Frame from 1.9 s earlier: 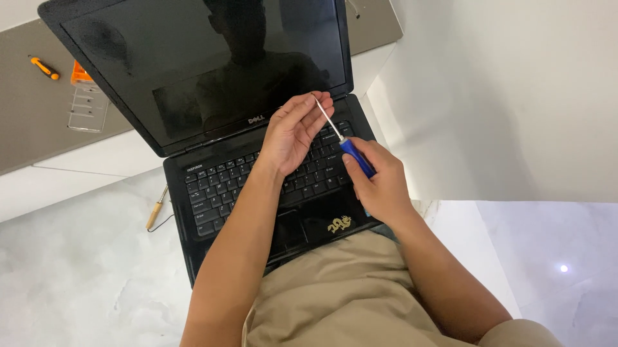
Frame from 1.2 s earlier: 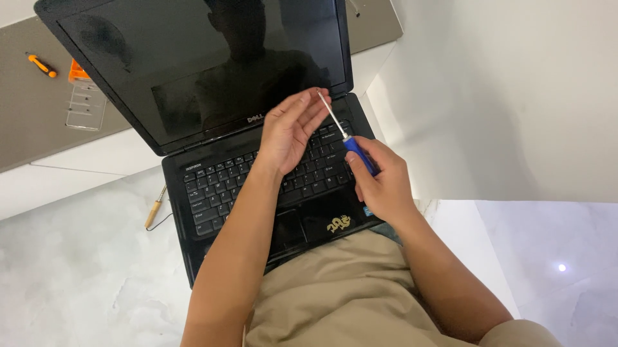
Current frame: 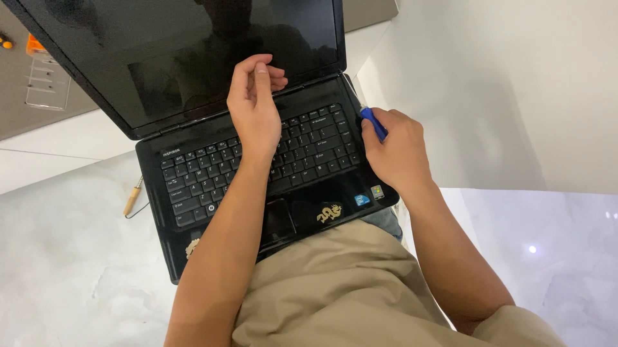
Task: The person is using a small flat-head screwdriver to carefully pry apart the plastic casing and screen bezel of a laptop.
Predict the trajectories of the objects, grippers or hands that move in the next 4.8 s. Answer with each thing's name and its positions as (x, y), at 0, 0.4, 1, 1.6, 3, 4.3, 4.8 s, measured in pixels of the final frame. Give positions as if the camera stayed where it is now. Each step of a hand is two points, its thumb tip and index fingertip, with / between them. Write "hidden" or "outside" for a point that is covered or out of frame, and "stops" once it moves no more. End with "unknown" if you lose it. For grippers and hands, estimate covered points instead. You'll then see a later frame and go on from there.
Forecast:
blue-handled screwdriver: (367, 115) (366, 113) (361, 103) (361, 115) (360, 122) (367, 118) (364, 120)
left hand: (260, 67)/(272, 59) (273, 70)/(285, 63) (358, 105)/(354, 107) (353, 101)/(356, 108) (352, 99)/(341, 111) (359, 102)/(340, 117) (361, 99)/(342, 112)
right hand: (367, 122)/(376, 138) (367, 120)/(380, 138) (365, 108)/(374, 101) (361, 130)/(363, 120) (350, 137)/(373, 114) (358, 128)/(378, 128) (365, 129)/(379, 126)

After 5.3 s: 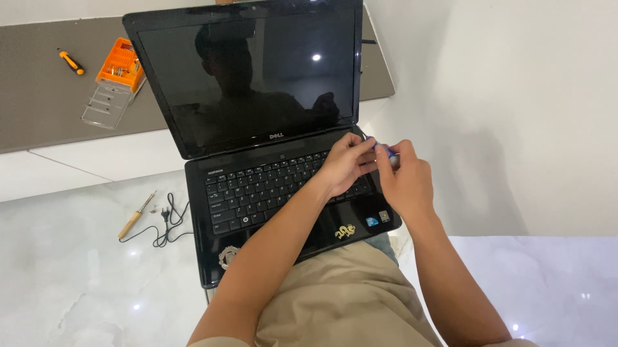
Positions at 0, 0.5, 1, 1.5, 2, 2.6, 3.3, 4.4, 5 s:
blue-handled screwdriver: (381, 149) (378, 153) (377, 147) (378, 147) (379, 153) (375, 152) (381, 151) (407, 153) (401, 153)
left hand: (377, 136)/(362, 145) (375, 136)/(358, 144) (377, 134)/(362, 143) (376, 135)/(359, 143) (375, 137)/(360, 144) (377, 137)/(363, 144) (380, 138)/(362, 145) (348, 117)/(360, 117) (354, 125)/(356, 119)
right hand: (378, 152)/(389, 157) (371, 157)/(390, 145) (378, 153)/(389, 158) (383, 149)/(392, 156) (372, 159)/(389, 145) (386, 147)/(386, 164) (377, 154)/(390, 147) (436, 159)/(419, 158) (428, 160)/(414, 160)

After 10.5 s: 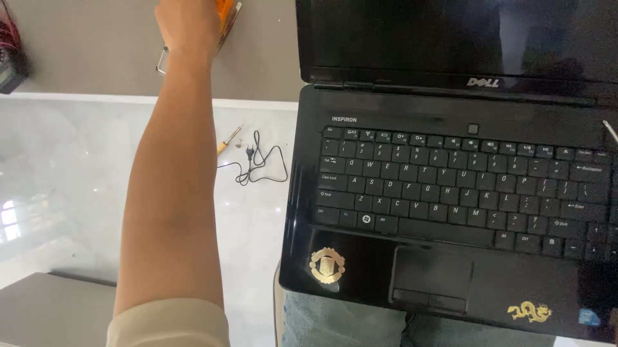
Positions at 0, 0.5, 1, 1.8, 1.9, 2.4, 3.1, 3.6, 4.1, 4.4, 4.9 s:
black Dell laptop: hidden hidden (457, 123) (482, 133) (484, 133) (472, 124) (463, 118) (471, 138) (498, 160) (504, 146) (504, 146)
left hand: (190, 20)/(203, 16) (198, 9)/(206, 9) outside (306, 115)/(307, 97) (246, 149)/(253, 137) (250, 190)/(247, 180) (250, 171)/(252, 166) (269, 197)/(268, 206) outside/(611, 171) outside outside

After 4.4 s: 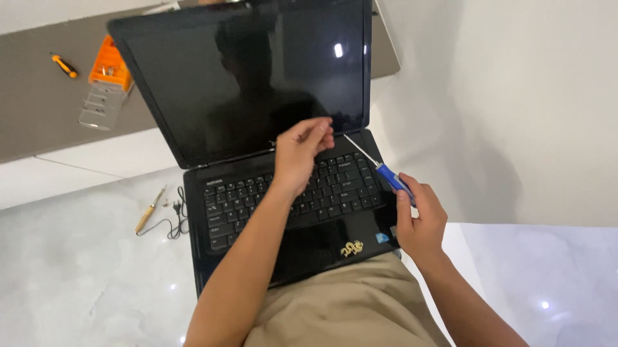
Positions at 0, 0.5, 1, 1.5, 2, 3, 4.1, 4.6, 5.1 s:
blue-handled screwdriver: (384, 172) (385, 175) (382, 178) (382, 175) (382, 173) (381, 180) (386, 160) (387, 158) (386, 151)
left hand: (323, 126)/(328, 119) (327, 127)/(330, 122) (330, 131)/(334, 122) (336, 134)/(335, 119) (337, 135)/(339, 124) (344, 139)/(347, 127) (333, 133)/(341, 129) (333, 133)/(341, 129) (376, 165)/(383, 142)
right hand: (403, 192)/(400, 176) (403, 198)/(401, 180) (401, 200)/(400, 182) (400, 198)/(400, 179) (397, 196)/(398, 177) (383, 196)/(384, 173) (385, 170)/(391, 157) (384, 167)/(391, 154) (391, 153)/(399, 146)

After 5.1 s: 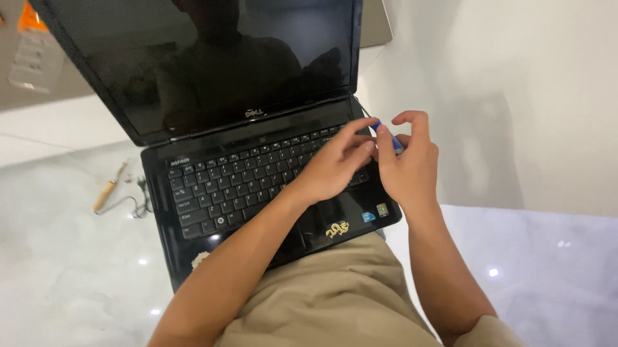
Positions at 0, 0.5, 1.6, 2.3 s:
right hand: (386, 131)/(394, 124) (375, 164)/(387, 139) (382, 143)/(393, 155) (382, 150)/(394, 148)

